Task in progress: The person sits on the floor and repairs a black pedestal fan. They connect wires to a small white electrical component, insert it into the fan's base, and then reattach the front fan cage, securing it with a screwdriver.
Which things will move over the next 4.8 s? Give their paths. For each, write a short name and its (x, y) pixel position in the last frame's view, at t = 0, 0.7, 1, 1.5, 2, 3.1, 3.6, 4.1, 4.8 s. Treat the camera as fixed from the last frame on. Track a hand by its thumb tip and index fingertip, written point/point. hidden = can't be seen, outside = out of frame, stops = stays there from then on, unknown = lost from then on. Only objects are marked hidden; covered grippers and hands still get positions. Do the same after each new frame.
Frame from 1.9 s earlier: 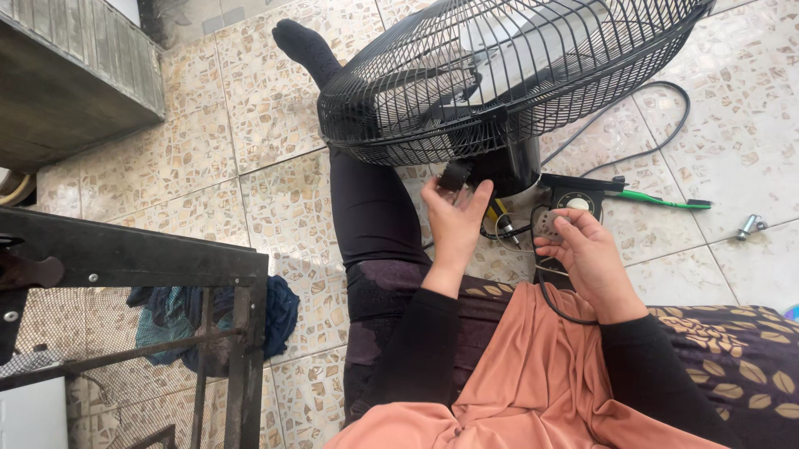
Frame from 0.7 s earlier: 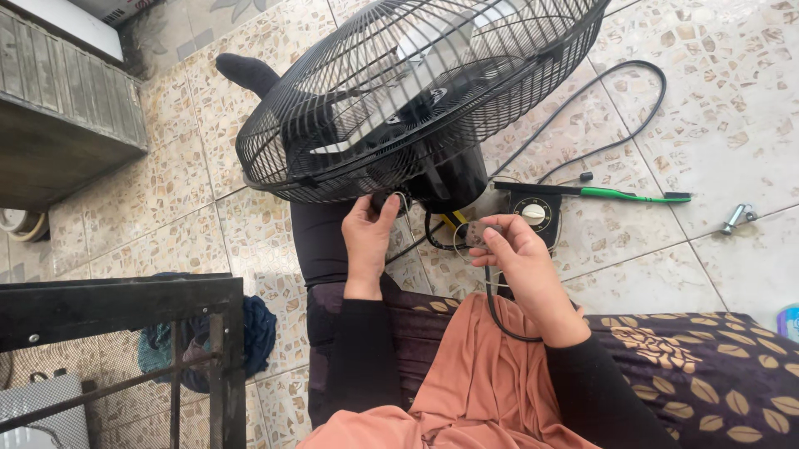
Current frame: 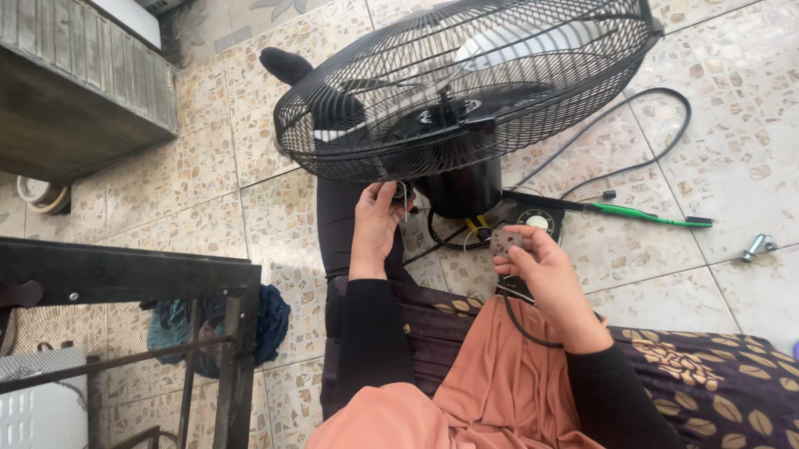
black fan head with wire cage: (456, 102) (435, 107) stops
small perforated metal plate: (506, 243) (499, 235) (588, 241) (581, 238) (585, 239) (516, 236) (498, 221) (488, 211) (456, 216)
black fan base bracket with dial: (534, 227) (534, 227) (534, 227) (534, 227) (534, 227) (534, 227) (528, 232) (529, 235) (489, 252)
left hand: (389, 183)/(392, 180) (403, 208)/(404, 203) (435, 224)/(430, 221) (486, 283)/(483, 268) (475, 239)/(471, 226) (503, 233)/(492, 217) (486, 218)/(494, 219) (476, 214)/(477, 207) (437, 219)/(442, 206)
right hand: (513, 248)/(505, 230) (517, 244)/(520, 238) (597, 242)/(608, 238) (601, 231)/(614, 229) (585, 240)/(607, 229) (526, 240)/(530, 229) (510, 238)/(567, 217) (505, 231)/(556, 227) (492, 275)/(512, 231)

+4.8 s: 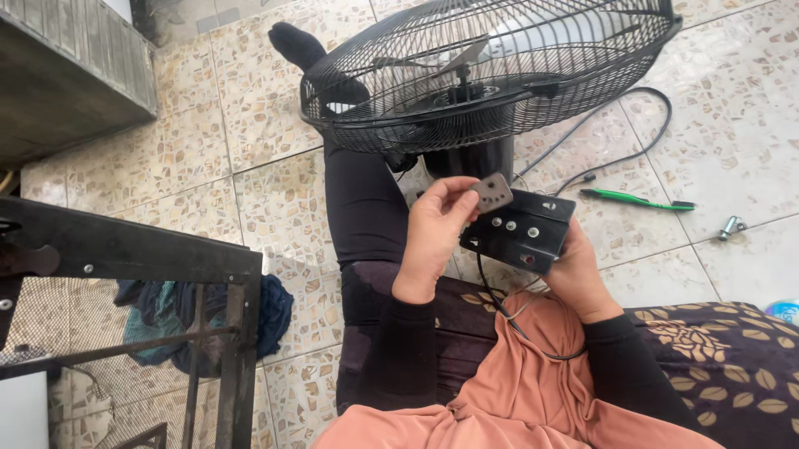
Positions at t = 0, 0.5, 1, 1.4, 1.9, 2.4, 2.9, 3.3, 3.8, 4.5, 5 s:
black fan head with wire cage: (474, 82) (474, 82) (474, 82) (474, 82) (474, 82) (474, 82) (481, 89) (481, 93) (483, 90) (478, 89) (462, 93)
small perforated metal plate: (492, 192) (488, 200) (478, 213) (486, 228) (494, 243) (503, 228) (522, 218) (521, 221) (522, 222) (499, 213) (463, 203)
black fan base bracket with dial: (518, 229) (514, 223) (537, 234) (540, 226) (539, 227) (534, 221) stops
left hand: (474, 195)/(477, 183) (472, 197)/(475, 190) (468, 200)/(477, 197) (510, 221)/(502, 233) (489, 220)/(495, 219) (496, 220)/(497, 211) (400, 170)/(376, 151) (409, 174)/(403, 171) (430, 189)/(401, 158) (404, 168)/(406, 170) (401, 164)/(406, 168)
right hand: (519, 252)/(539, 210) (515, 254)/(536, 217) (546, 226)/(553, 214) (556, 214)/(558, 201) (558, 217)/(567, 212) (522, 225)/(516, 211) (533, 221)/(528, 218) (532, 223)/(529, 220) (531, 224)/(526, 221) (511, 218)/(505, 212) (478, 211)/(475, 204)

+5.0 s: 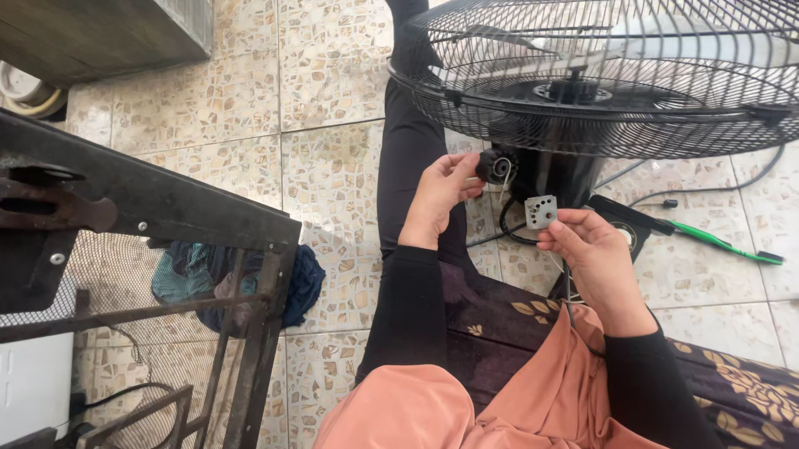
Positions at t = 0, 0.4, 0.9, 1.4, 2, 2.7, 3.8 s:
small perforated metal plate: (541, 212) (510, 177) (501, 169) (500, 167) (509, 160) (508, 161) (504, 166)
left hand: (474, 156)/(476, 160) (477, 162)/(476, 159) (485, 169)/(478, 158) (491, 172)/(478, 157) (484, 165)/(481, 158) (485, 165)/(480, 157) (494, 167)/(476, 157)
right hand: (558, 225)/(553, 215) (528, 184)/(526, 177) (515, 173)/(515, 172) (511, 173)/(517, 169) (503, 179)/(510, 179) (504, 178)/(503, 172) (498, 181)/(525, 156)

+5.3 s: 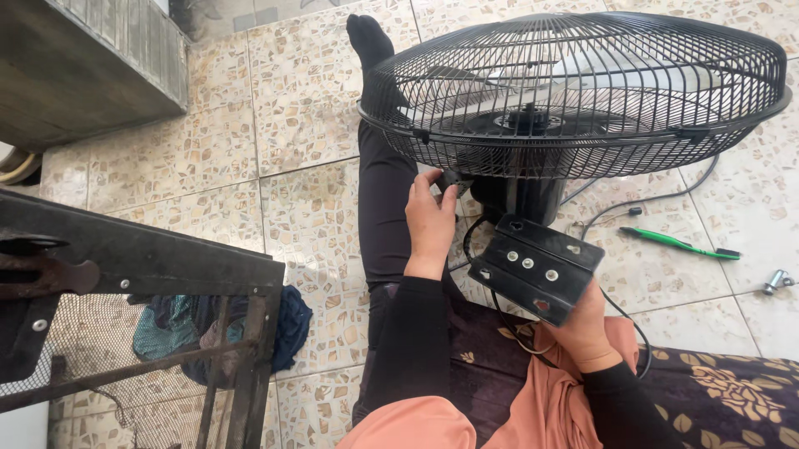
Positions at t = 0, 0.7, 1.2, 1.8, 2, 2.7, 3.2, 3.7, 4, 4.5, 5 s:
small perforated metal plate: hidden (458, 187) (443, 205) (436, 237) (433, 249) (423, 297) (442, 262) (427, 253) (463, 266) (478, 270) (478, 272)
black fan base bracket with dial: (534, 268) (570, 260) (605, 251) (570, 293) (546, 310) (509, 290) (496, 291) (494, 296) (499, 295) stops
left hand: (453, 186)/(438, 172) (440, 181)/(431, 179) (428, 195)/(427, 185) (516, 283)/(519, 304) (496, 318)/(509, 311) (415, 273)/(430, 254) (425, 258)/(429, 247) (418, 252)/(424, 248) (452, 266)/(456, 264) (459, 273)/(472, 275) (463, 272)/(476, 273)
right hand: (537, 294)/(560, 263) (572, 255)/(571, 242) (591, 277)/(602, 243) (588, 269)/(568, 261) (565, 276)/(540, 278) (502, 313)/(536, 281) (499, 319)/(527, 270) (501, 323)/(524, 277) (501, 323)/(525, 280) (504, 324)/(520, 282) (503, 325)/(518, 284)

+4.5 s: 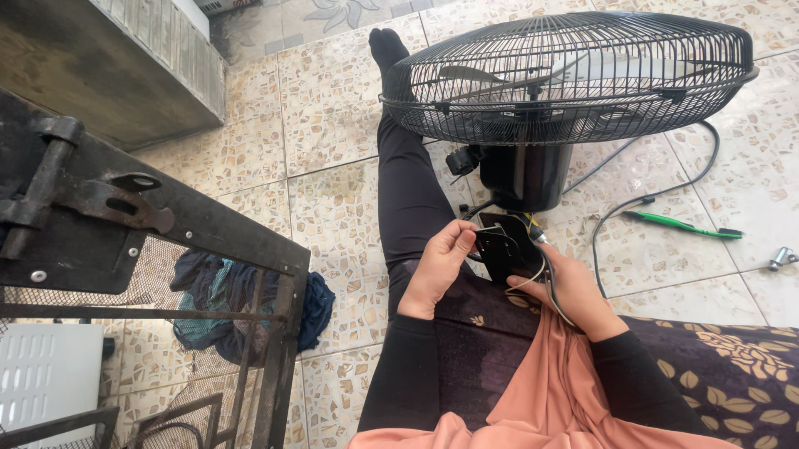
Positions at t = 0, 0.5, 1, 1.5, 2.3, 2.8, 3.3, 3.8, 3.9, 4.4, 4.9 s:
small perforated metal plate: (488, 231) (488, 233) (488, 245) (489, 262) (485, 265) (475, 270) (483, 265) (457, 222) (445, 220) (465, 231) (517, 260)
black fan base bracket with dial: (509, 248) (509, 250) (515, 250) (526, 250) (526, 252) (521, 253) (523, 254) (509, 249) (516, 244) (551, 248) (567, 262)
left hand: (472, 232)/(483, 237) (474, 232)/(487, 236) (475, 237)/(484, 244) (474, 257)/(478, 251) (469, 262)/(475, 257) (461, 267)/(470, 254) (462, 257)/(471, 256) (439, 216)/(451, 228) (428, 214)/(443, 221) (443, 225)/(453, 223) (503, 253)/(511, 240)
right hand: (512, 281)/(527, 246) (511, 282)/(525, 248) (515, 275)/(533, 241) (526, 272)/(534, 235) (526, 272)/(531, 237) (529, 278)/(529, 242) (515, 274)/(528, 240) (512, 278)/(528, 244) (518, 273)/(531, 247) (596, 262)/(590, 228) (655, 258)/(643, 235)

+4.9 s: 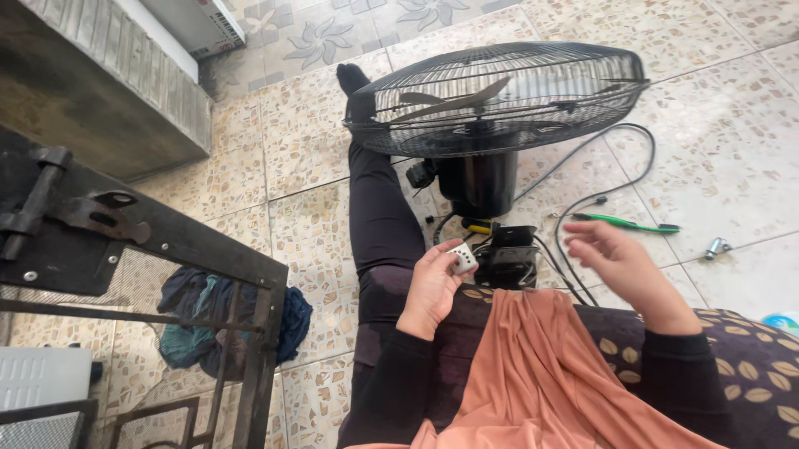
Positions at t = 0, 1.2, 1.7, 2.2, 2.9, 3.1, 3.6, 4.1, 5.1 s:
small perforated metal plate: (463, 258) (597, 262) (593, 261) (586, 258) stops
left hand: (452, 254)/(460, 242) (517, 262)/(499, 227) (516, 263)/(499, 238) (466, 226)/(446, 208) (443, 167)/(433, 160) (440, 165)/(432, 159) (440, 172)/(429, 169) (439, 175)/(428, 181) (430, 178)/(401, 164)
right hand: (573, 248)/(565, 229) (603, 264)/(599, 252) (596, 262)/(604, 249) (576, 237)/(577, 225) (531, 228)/(517, 226) (529, 228)/(517, 227) (532, 226)/(518, 226) (532, 224)/(517, 226) (528, 221)/(518, 217)

